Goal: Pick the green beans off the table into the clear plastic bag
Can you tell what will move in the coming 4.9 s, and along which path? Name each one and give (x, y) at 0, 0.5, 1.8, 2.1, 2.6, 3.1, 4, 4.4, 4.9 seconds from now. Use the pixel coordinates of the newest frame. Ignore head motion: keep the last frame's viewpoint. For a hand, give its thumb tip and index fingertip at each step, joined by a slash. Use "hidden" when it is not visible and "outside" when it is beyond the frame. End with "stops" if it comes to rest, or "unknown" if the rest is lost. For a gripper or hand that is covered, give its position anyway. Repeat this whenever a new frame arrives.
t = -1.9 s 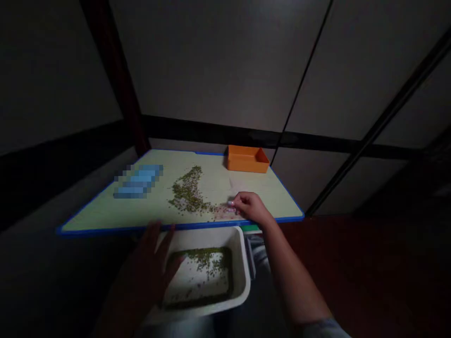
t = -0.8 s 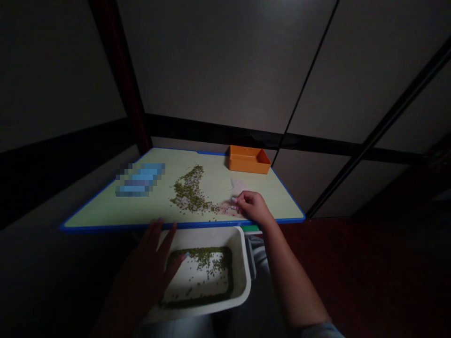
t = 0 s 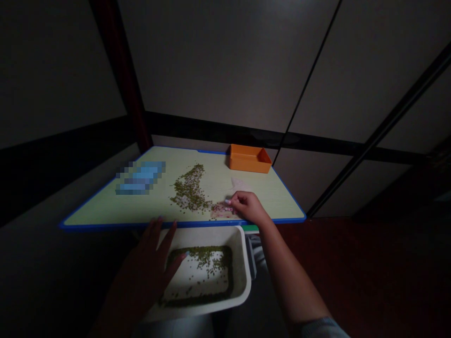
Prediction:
small clear pinkish plastic bag: (222, 210) (219, 210) (216, 204) (215, 204) (217, 205) (218, 206) (214, 209) (214, 207) (211, 209)

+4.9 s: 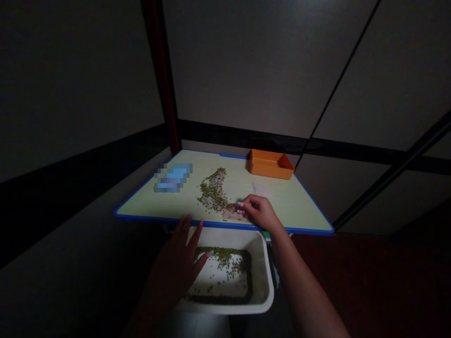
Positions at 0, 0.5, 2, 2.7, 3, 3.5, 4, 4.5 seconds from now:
small clear pinkish plastic bag: (233, 211) (233, 214) (256, 217) (247, 207) (258, 208) (256, 214) stops
right hand: (240, 204)/(244, 211) (239, 206)/(243, 212) (262, 217)/(263, 223) (253, 202)/(254, 208) (268, 203)/(268, 211) (264, 207)/(265, 217) (265, 209)/(267, 220) (267, 210)/(268, 222)

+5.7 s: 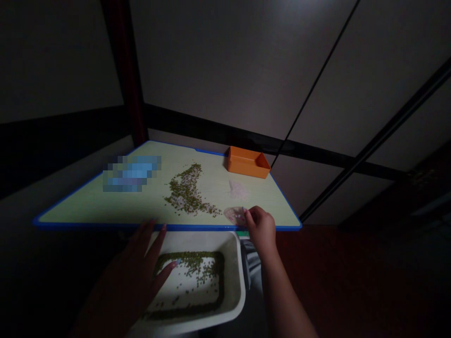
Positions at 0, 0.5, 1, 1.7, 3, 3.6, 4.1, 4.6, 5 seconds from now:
small clear pinkish plastic bag: (235, 216) (235, 215) (231, 215) (235, 204) (239, 193) (241, 197) stops
left hand: (174, 261)/(165, 231) (173, 262)/(165, 231) (173, 260)/(166, 230) (173, 263)/(167, 232) (169, 257)/(171, 228) (168, 257)/(169, 227) (167, 246)/(166, 227) (172, 251)/(167, 226) (84, 224)/(152, 198)
right hand: (245, 209)/(246, 220) (243, 209)/(244, 221) (241, 209)/(242, 221) (244, 199)/(247, 205) (249, 189)/(248, 196) (251, 189)/(251, 199) stops

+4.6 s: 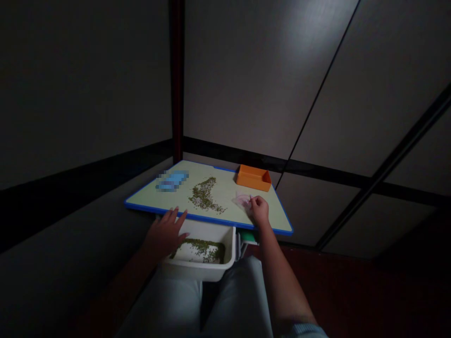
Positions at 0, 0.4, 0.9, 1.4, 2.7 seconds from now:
left hand: (190, 230)/(188, 215) (157, 195)/(183, 192) (158, 190)/(165, 189) unknown

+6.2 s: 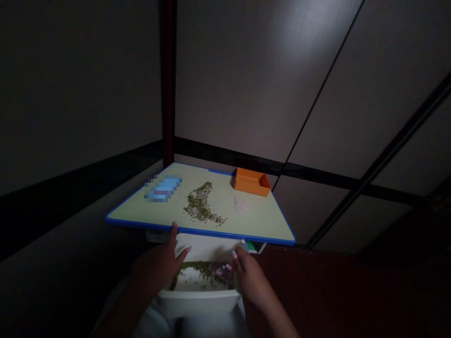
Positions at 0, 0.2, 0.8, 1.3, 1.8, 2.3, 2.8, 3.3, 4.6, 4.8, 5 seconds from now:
small clear pinkish plastic bag: hidden (218, 269) (224, 264) (238, 206) (233, 209) (232, 212) (231, 212) (231, 214) (232, 223) (231, 221) (232, 216)
left hand: (184, 246)/(175, 226) (182, 244)/(173, 223) (195, 246)/(186, 222) (194, 249)/(188, 225) (201, 250)/(186, 229) (200, 251)/(188, 229) (200, 252)/(193, 228) stops

